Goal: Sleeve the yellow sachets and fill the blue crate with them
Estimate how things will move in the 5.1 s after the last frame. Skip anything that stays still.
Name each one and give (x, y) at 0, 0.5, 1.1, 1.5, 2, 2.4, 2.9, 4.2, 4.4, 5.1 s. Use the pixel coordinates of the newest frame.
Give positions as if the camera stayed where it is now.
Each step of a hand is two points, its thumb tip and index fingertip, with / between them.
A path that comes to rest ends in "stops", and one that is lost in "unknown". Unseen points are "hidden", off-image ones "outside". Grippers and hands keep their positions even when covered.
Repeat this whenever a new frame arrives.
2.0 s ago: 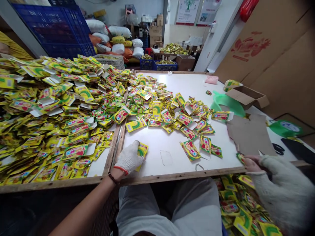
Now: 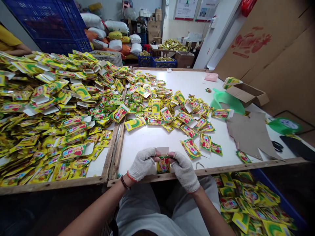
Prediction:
yellow sachet sleeve: hidden hidden (154, 143) (154, 143) (156, 145) (165, 155) (161, 161) (157, 165) (158, 166) hidden
yellow sachet sleeve: hidden hidden hidden hidden hidden hidden hidden (72, 140) (72, 140) (66, 143)
left hand: (159, 157)/(160, 156) (160, 158)/(163, 159) (162, 155)/(162, 159) (158, 168)/(163, 166) (148, 147)/(154, 138) (161, 152)/(165, 142) (157, 154)/(158, 152) (155, 157)/(156, 158) (153, 164)/(157, 166) (73, 145)/(77, 136)
right hand: (171, 159)/(168, 154) (169, 157)/(163, 155) (167, 155)/(165, 157) (173, 168)/(163, 157) unknown

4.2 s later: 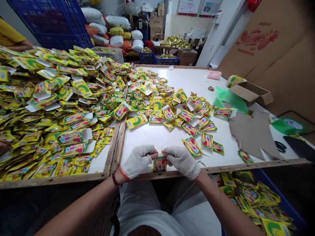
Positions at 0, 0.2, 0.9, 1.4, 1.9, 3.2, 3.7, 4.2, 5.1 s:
yellow sachet sleeve: (74, 137) (74, 137) (69, 139) (85, 138) (113, 140) (160, 164) (158, 165) hidden hidden
yellow sachet sleeve: hidden hidden hidden hidden hidden (94, 138) (94, 138) (101, 133) (155, 161)
left hand: (157, 155)/(158, 156) (155, 162)/(159, 164) (76, 142)/(79, 132) (91, 139)/(92, 129) (111, 143)/(115, 132) (159, 154)/(161, 156) (155, 159)/(159, 155) (105, 136)/(108, 129) (153, 154)/(155, 152)
right hand: (167, 154)/(161, 155) (170, 161)/(161, 157) unknown

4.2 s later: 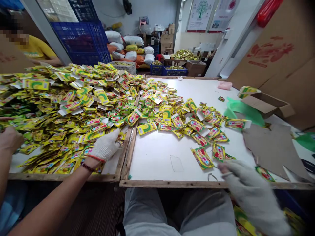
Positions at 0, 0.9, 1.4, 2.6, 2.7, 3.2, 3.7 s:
yellow sachet sleeve: (117, 136) (165, 167) (165, 169) hidden hidden hidden hidden
yellow sachet sleeve: (94, 151) (94, 151) (94, 151) (96, 150) (106, 148) (166, 158) (163, 166)
left hand: (119, 140)/(121, 133) (162, 161)/(164, 159) (164, 160)/(165, 161) (98, 149)/(102, 146) (106, 151)/(108, 146) (164, 157)/(161, 148) (159, 158)/(159, 156)
right hand: (221, 169)/(219, 167) (171, 160)/(168, 159) (168, 160)/(165, 160) (215, 169)/(212, 164) (198, 169)/(195, 164) (172, 160)/(173, 151) (169, 160)/(167, 160)

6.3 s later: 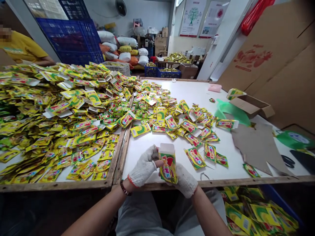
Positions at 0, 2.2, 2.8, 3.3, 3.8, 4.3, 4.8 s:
yellow sachet sleeve: (91, 130) (117, 135) (162, 163) (162, 171) (163, 173) (162, 172) hidden
left hand: (164, 161)/(163, 151) (113, 137)/(113, 133) (158, 163)/(158, 155) (159, 161)/(160, 159) (161, 165)/(162, 166) (152, 160)/(155, 154) (100, 127)/(101, 125)

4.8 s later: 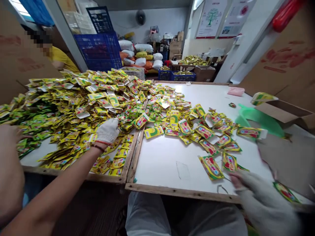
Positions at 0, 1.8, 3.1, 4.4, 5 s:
yellow sachet sleeve: hidden hidden (148, 134) (173, 175) (173, 179)
left hand: (119, 127)/(120, 124) (171, 170)/(169, 166) (148, 139)/(148, 137) (170, 166)/(170, 168) (168, 174)/(173, 172)

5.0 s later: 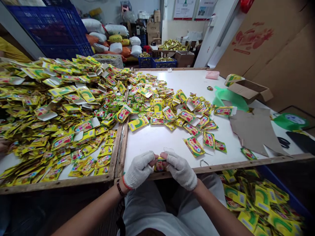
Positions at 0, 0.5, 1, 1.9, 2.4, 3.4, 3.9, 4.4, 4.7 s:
yellow sachet sleeve: (160, 165) (185, 155) hidden hidden hidden hidden hidden hidden hidden
yellow sachet sleeve: hidden hidden (88, 128) (163, 157) (161, 158) (158, 163) (169, 159) hidden hidden
yellow sachet sleeve: hidden hidden hidden hidden hidden (99, 153) (99, 153) (120, 141) (157, 156)
left hand: (155, 162)/(159, 159) (128, 142)/(132, 133) (112, 134)/(111, 131) (162, 152)/(160, 145) (158, 155)/(157, 148) (156, 156)/(159, 157) (144, 154)/(148, 146) (124, 147)/(125, 141) (156, 151)/(152, 144)
right hand: (167, 163)/(160, 154) (184, 152)/(180, 145) unknown

